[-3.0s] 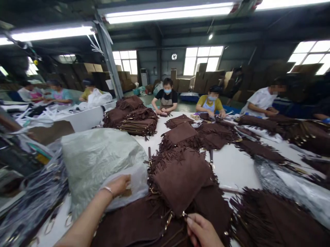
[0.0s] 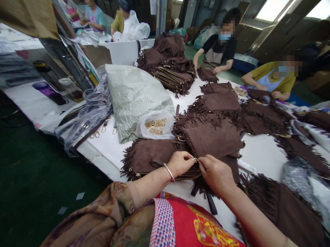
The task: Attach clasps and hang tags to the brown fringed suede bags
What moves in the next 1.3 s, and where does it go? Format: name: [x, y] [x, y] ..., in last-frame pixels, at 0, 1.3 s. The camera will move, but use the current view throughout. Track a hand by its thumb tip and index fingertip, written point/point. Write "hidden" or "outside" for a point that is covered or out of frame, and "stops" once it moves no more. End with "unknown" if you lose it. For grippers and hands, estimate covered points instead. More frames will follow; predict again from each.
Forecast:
brown fringed suede bag: [212, 139] [225, 140]
left hand: [195, 160]/[195, 161] [201, 150]/[195, 154]
right hand: [201, 162]/[201, 165] [200, 168]/[202, 172]

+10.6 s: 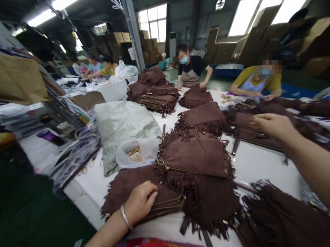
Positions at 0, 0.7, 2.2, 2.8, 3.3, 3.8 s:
brown fringed suede bag: [196, 156] [193, 161] [197, 169] [197, 170] [197, 170] [191, 170]
kraft hang tag with string: hidden hidden [137, 152] [126, 165] [161, 204] [171, 195]
left hand: [155, 193]/[157, 195] [166, 185]/[166, 188] [137, 157]/[137, 157] [130, 166]/[133, 165] [160, 206]/[162, 206] [166, 197]/[163, 196]
right hand: [244, 127]/[244, 127] [181, 189]/[176, 175] [184, 206]/[177, 193] [179, 202]/[173, 190] [163, 209]/[160, 208] [174, 198]/[173, 194]

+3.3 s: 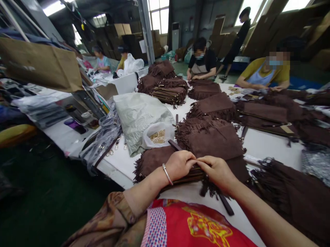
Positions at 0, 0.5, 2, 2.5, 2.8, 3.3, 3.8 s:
kraft hang tag with string: [196, 161] [198, 160] [192, 156] [193, 158] [198, 165] [192, 174] [191, 175]
left hand: [196, 161]/[196, 162] [194, 161]/[191, 162] [192, 152]/[191, 154] [193, 162]/[193, 165] [187, 166]/[187, 170] [192, 175]/[189, 179] [191, 173]/[189, 177]
right hand: [199, 162]/[194, 164] [202, 160]/[199, 160] [192, 157]/[194, 161] [193, 155]/[195, 162] [201, 168]/[197, 165] [191, 174]/[189, 176] [192, 175]/[190, 177]

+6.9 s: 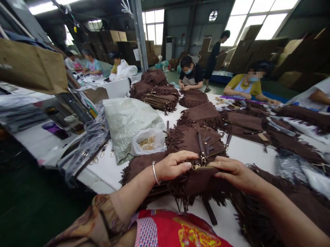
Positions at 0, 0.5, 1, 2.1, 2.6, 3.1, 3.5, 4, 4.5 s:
brown fringed suede bag: [207, 180] [216, 192] [212, 181] [204, 163] [204, 163] [204, 163] [204, 163] [198, 160] [190, 157]
kraft hang tag with string: hidden hidden hidden [151, 139] [149, 141] [146, 143] [150, 150] [166, 160] [170, 172]
left hand: [191, 163]/[199, 158] [181, 160]/[181, 161] [172, 174]/[170, 156] [155, 136]/[154, 138] unknown
right hand: [214, 173]/[206, 168] [215, 177]/[204, 171] [202, 166]/[195, 164] [181, 174]/[177, 169] [185, 178]/[181, 174] [182, 179]/[176, 178] [165, 157]/[161, 163] [170, 155]/[169, 158] [169, 172]/[168, 173]

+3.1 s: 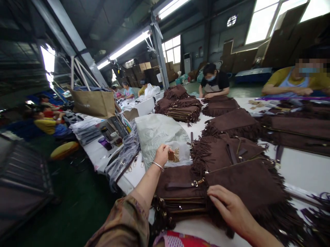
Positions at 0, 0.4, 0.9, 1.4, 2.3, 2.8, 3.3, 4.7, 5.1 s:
brown fringed suede bag: [241, 184] [241, 184] [231, 178] [220, 173] [231, 173] [228, 169] [230, 171] [231, 172] [228, 173]
kraft hang tag with string: [171, 156] [175, 163] [193, 174] [198, 188] [209, 187] [208, 184] [210, 189] [212, 190] [206, 208]
left hand: [169, 147]/[171, 151] [177, 154]/[177, 158] [191, 182]/[195, 181] [193, 183]/[193, 189] [205, 181]/[206, 183] [204, 175]/[208, 181] [204, 181]/[207, 180] [201, 174]/[202, 178] [198, 171]/[195, 173]
right hand: [212, 198]/[205, 196] [191, 171]/[187, 177] [196, 169]/[195, 172] [196, 188]/[196, 189] [209, 184]/[207, 187] [208, 182]/[206, 186] [209, 186]/[208, 189] [210, 190]/[209, 188] [201, 193]/[202, 194]

